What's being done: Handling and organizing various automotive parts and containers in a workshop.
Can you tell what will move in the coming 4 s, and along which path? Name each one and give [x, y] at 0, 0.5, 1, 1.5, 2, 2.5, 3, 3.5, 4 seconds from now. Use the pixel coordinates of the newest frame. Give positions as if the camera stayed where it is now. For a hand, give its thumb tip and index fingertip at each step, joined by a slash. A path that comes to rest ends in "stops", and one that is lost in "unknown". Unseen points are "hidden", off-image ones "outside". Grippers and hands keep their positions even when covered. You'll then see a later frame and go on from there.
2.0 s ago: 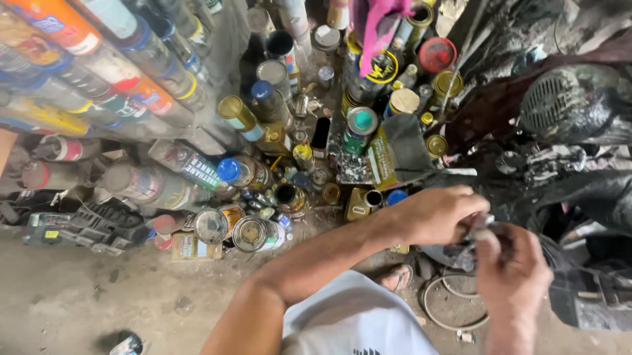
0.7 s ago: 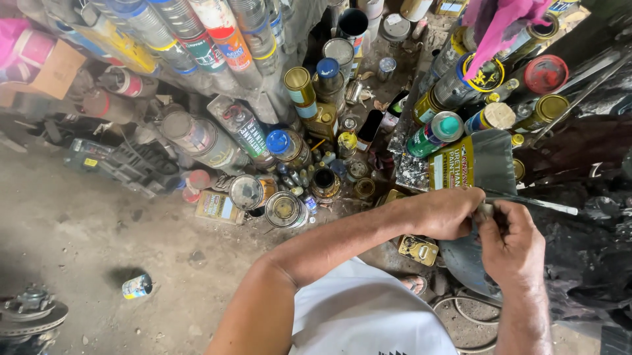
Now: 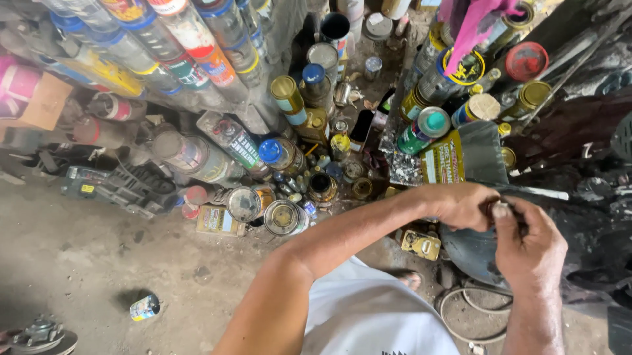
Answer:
small bottle of red tint: [488, 209] [493, 223] [466, 210] [463, 188] [469, 187] [485, 177] [491, 178] [497, 182] [498, 185]
small grey bottle cap: [500, 209] [511, 222] [495, 219] [493, 207] [491, 206] [477, 200] [476, 199] [479, 202] [486, 204]
left hand: [492, 228]/[498, 216] [494, 239]/[509, 221] [466, 230]/[470, 211] [462, 201]/[481, 186] [466, 201]/[484, 185] [472, 178]/[502, 162] [475, 182]/[510, 170] [484, 179]/[517, 175] [480, 187]/[516, 176]
right hand: [502, 208]/[508, 203] [513, 219]/[522, 212] [495, 234]/[502, 211] [488, 216]/[505, 205] [483, 215]/[501, 204] [461, 202]/[475, 190] [460, 200]/[476, 190] [462, 201]/[476, 192] [469, 204]/[484, 194]

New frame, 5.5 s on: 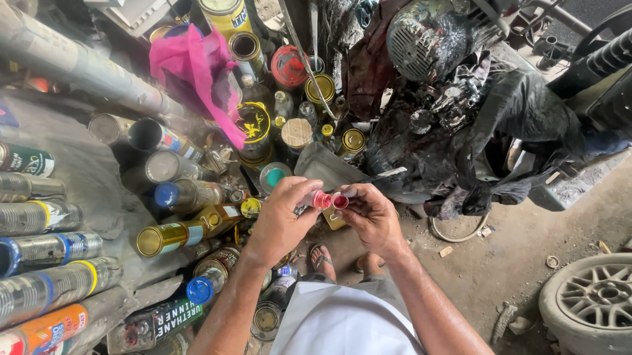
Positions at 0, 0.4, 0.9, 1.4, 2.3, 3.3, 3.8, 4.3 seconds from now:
small bottle of red tint: [316, 199] [300, 199] [299, 204] [296, 209] [335, 216] [347, 223] [343, 227] [346, 231]
small grey bottle cap: [341, 201] [346, 180] [337, 174] [337, 175] [359, 212] [353, 220] [362, 223] [361, 228]
left hand: [320, 209]/[319, 183] [308, 210]/[302, 185] [304, 214]/[301, 191] [304, 216]/[301, 196] [342, 228]/[341, 205] [356, 234]/[356, 213] [352, 241]/[350, 215] [351, 245]/[353, 220]
right hand: [341, 211]/[345, 194] [348, 190]/[349, 174] [340, 183]/[337, 163] [340, 182]/[337, 164] [364, 223]/[361, 200] [365, 229]/[347, 214] [368, 233]/[359, 215] [371, 240]/[360, 217]

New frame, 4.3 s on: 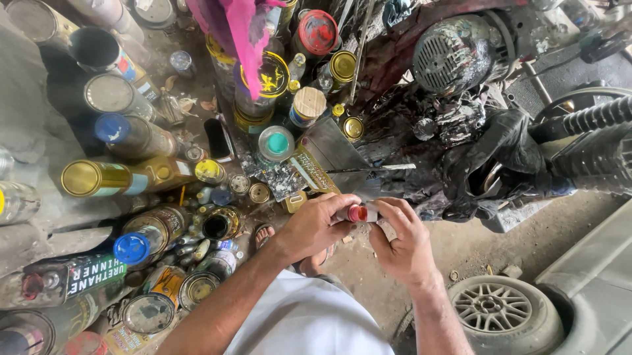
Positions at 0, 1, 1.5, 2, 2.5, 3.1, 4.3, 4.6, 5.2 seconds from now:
small bottle of red tint: [351, 213] [358, 221] [362, 222] [363, 221] [399, 224] [490, 239] hidden hidden hidden
small grey bottle cap: [370, 213] [376, 224] [380, 225] [376, 224] [411, 226] [505, 242] hidden hidden hidden
black cloth bag: [491, 168] [491, 168] [491, 168] [491, 168] [491, 168] [491, 168] [483, 161] [483, 164] [480, 155]
left hand: [354, 227]/[360, 204] [361, 233]/[370, 212] [366, 237]/[375, 217] [366, 234]/[375, 211] [403, 237]/[413, 216] [492, 252]/[503, 235] [482, 160]/[494, 144] [472, 173]/[492, 167] [468, 157]/[477, 142]
right hand: [376, 226]/[374, 202] [377, 235]/[382, 212] [382, 237]/[381, 214] [379, 234]/[378, 212] [413, 234]/[423, 219] [502, 249]/[510, 236] [492, 168]/[501, 156] [482, 161]/[497, 146] [504, 153]/[514, 145]

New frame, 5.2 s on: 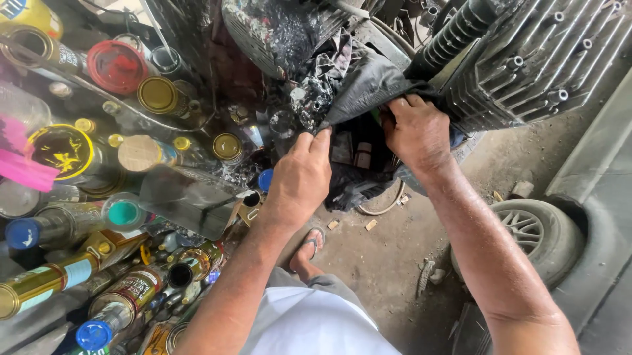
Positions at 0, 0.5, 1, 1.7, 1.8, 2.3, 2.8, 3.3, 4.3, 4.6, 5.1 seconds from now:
black cloth bag: [363, 128] [364, 130] [367, 128] [364, 135] [364, 134] [364, 137] [368, 134] [373, 128] [369, 124] [373, 126] [389, 133]
left hand: [324, 153]/[327, 130] [324, 162]/[320, 127] [314, 174]/[322, 149] [332, 192]/[313, 189] [334, 182]/[312, 185] [322, 200]/[309, 190] [329, 186]/[321, 171] [350, 158]/[323, 99] [350, 141]/[342, 82] [346, 145]/[341, 86] [363, 141]/[337, 81]
right hand: [386, 117]/[390, 105] [353, 160]/[353, 156] [345, 167]/[342, 146] [355, 166]/[364, 163] [356, 179]/[360, 156] [364, 182]/[359, 152] [366, 149]/[378, 137] [361, 145]/[363, 113] [364, 84]/[385, 81] [367, 88]/[386, 84] [427, 90]/[423, 70]

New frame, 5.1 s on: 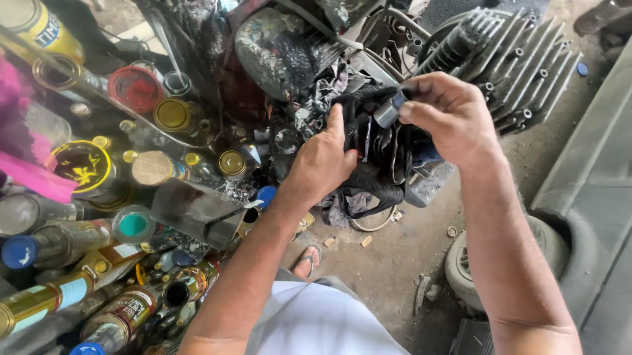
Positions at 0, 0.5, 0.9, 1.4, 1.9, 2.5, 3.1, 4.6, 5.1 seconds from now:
black cloth bag: [377, 148] [372, 142] [365, 149] [371, 138] [369, 143] [365, 151] [361, 148] [356, 153] [356, 148]
small bottle of dark blue tint: [390, 108] [363, 148] hidden hidden hidden hidden hidden hidden hidden
left hand: [354, 154]/[328, 102] [345, 154]/[325, 103] [341, 155]/[328, 102] [338, 158]/[341, 119] [361, 162]/[372, 142] [370, 138]/[367, 125] [360, 142]/[357, 124] [373, 133]/[375, 114] [362, 156]/[373, 144]
right hand: [406, 107]/[402, 91] [367, 156]/[363, 139] [387, 125]/[390, 117] [409, 118]/[403, 96] [399, 150]/[415, 115] [404, 149]/[407, 121] [386, 178]/[407, 137] [378, 190]/[384, 159] [381, 160]/[387, 140]

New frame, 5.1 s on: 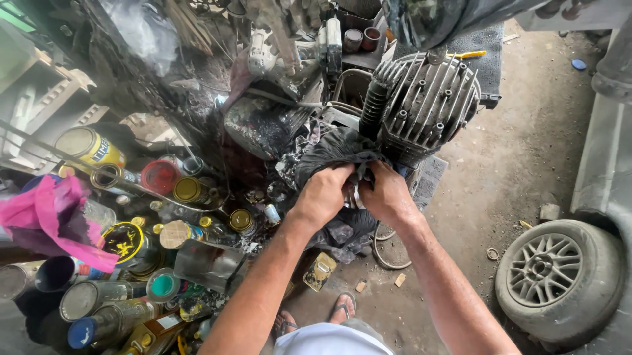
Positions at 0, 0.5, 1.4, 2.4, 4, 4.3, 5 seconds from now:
black cloth bag: [341, 177] [343, 176] [345, 180] [351, 190] [344, 189] [350, 189] [345, 188]
small bottle with silver-grey cap: [351, 187] [335, 185] hidden hidden hidden hidden hidden
left hand: [347, 182]/[354, 170] [334, 196]/[333, 171] [331, 191]/[334, 180] [350, 206]/[353, 190] [343, 177]/[340, 168] [355, 176]/[358, 157] [344, 175]/[335, 167]
right hand: [364, 182]/[365, 164] [370, 187]/[370, 173] [378, 187]/[396, 188] [400, 209]/[401, 211] [395, 209]/[394, 212] [395, 210]/[395, 213] [387, 215]/[385, 201]

